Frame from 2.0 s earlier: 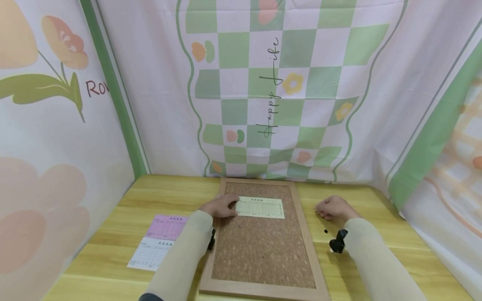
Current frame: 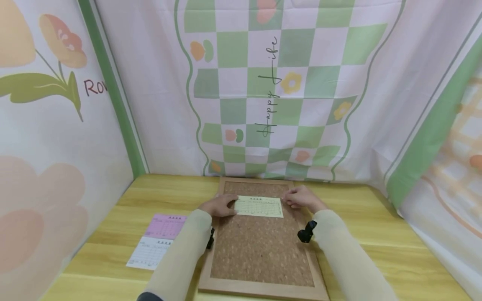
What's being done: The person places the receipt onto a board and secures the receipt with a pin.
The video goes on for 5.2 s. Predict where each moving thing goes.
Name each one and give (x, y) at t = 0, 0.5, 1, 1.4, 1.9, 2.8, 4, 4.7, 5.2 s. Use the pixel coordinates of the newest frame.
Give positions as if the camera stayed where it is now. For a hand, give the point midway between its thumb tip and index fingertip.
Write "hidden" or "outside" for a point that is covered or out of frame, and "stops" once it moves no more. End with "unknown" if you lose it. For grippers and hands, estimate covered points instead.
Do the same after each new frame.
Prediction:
small push pin: (282, 198) (273, 197) (266, 197) (261, 195) (258, 197) stops
right hand: (293, 198) (283, 197) (276, 196) (271, 193) (268, 194) stops

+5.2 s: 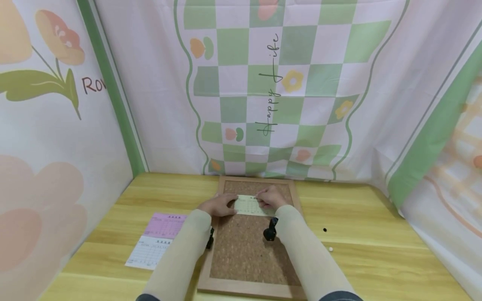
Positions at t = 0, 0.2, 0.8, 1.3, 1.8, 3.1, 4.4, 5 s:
right hand: (266, 197) (266, 196) (266, 198) (271, 201) (272, 200) (268, 198) (269, 197) (277, 197)

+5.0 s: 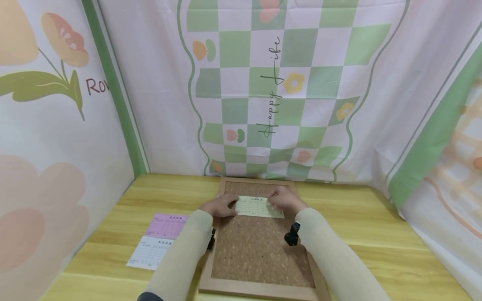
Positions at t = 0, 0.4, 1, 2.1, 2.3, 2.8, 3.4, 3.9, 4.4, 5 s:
right hand: (278, 198) (282, 199) (292, 202) (307, 213) stops

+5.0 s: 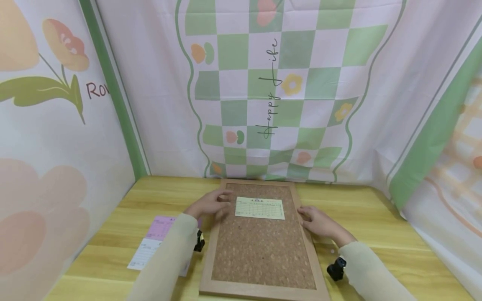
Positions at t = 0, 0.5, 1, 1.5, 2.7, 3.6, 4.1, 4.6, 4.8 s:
pink receipt: (163, 227) (163, 227) (163, 227) (163, 227) (163, 227) (163, 227) (179, 229) stops
left hand: (241, 197) (236, 197) (227, 199) (213, 205) (180, 219) (172, 221) stops

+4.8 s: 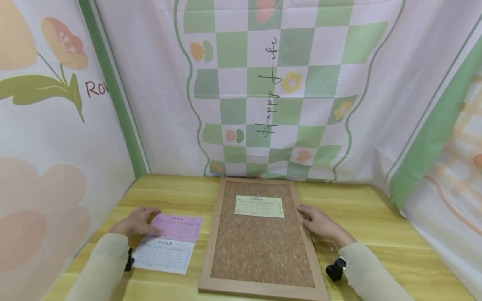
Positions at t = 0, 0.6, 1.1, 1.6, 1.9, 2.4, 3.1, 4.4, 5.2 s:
pink receipt: (175, 227) (174, 225) (174, 225) (174, 225) (174, 225) (173, 223) (173, 222) (172, 217) (173, 215)
left hand: (171, 222) (171, 221) (172, 221) (172, 222) (171, 221) (166, 217) (164, 215) (163, 211) (164, 209)

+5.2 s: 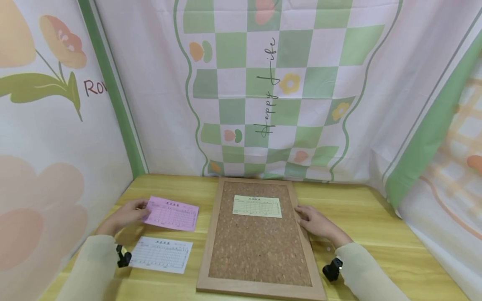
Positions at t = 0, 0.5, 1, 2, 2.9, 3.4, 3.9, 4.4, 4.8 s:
pink receipt: (172, 214) (172, 213) (174, 210) (185, 209) (194, 207) (201, 208) (208, 208) (216, 209) (222, 211)
left hand: (162, 209) (162, 208) (163, 205) (175, 202) (185, 201) (192, 201) (198, 201) (206, 202) (212, 203)
right hand: (306, 213) (306, 213) (305, 213) (305, 213) (306, 213) (304, 212) (302, 211) (297, 210) (293, 211)

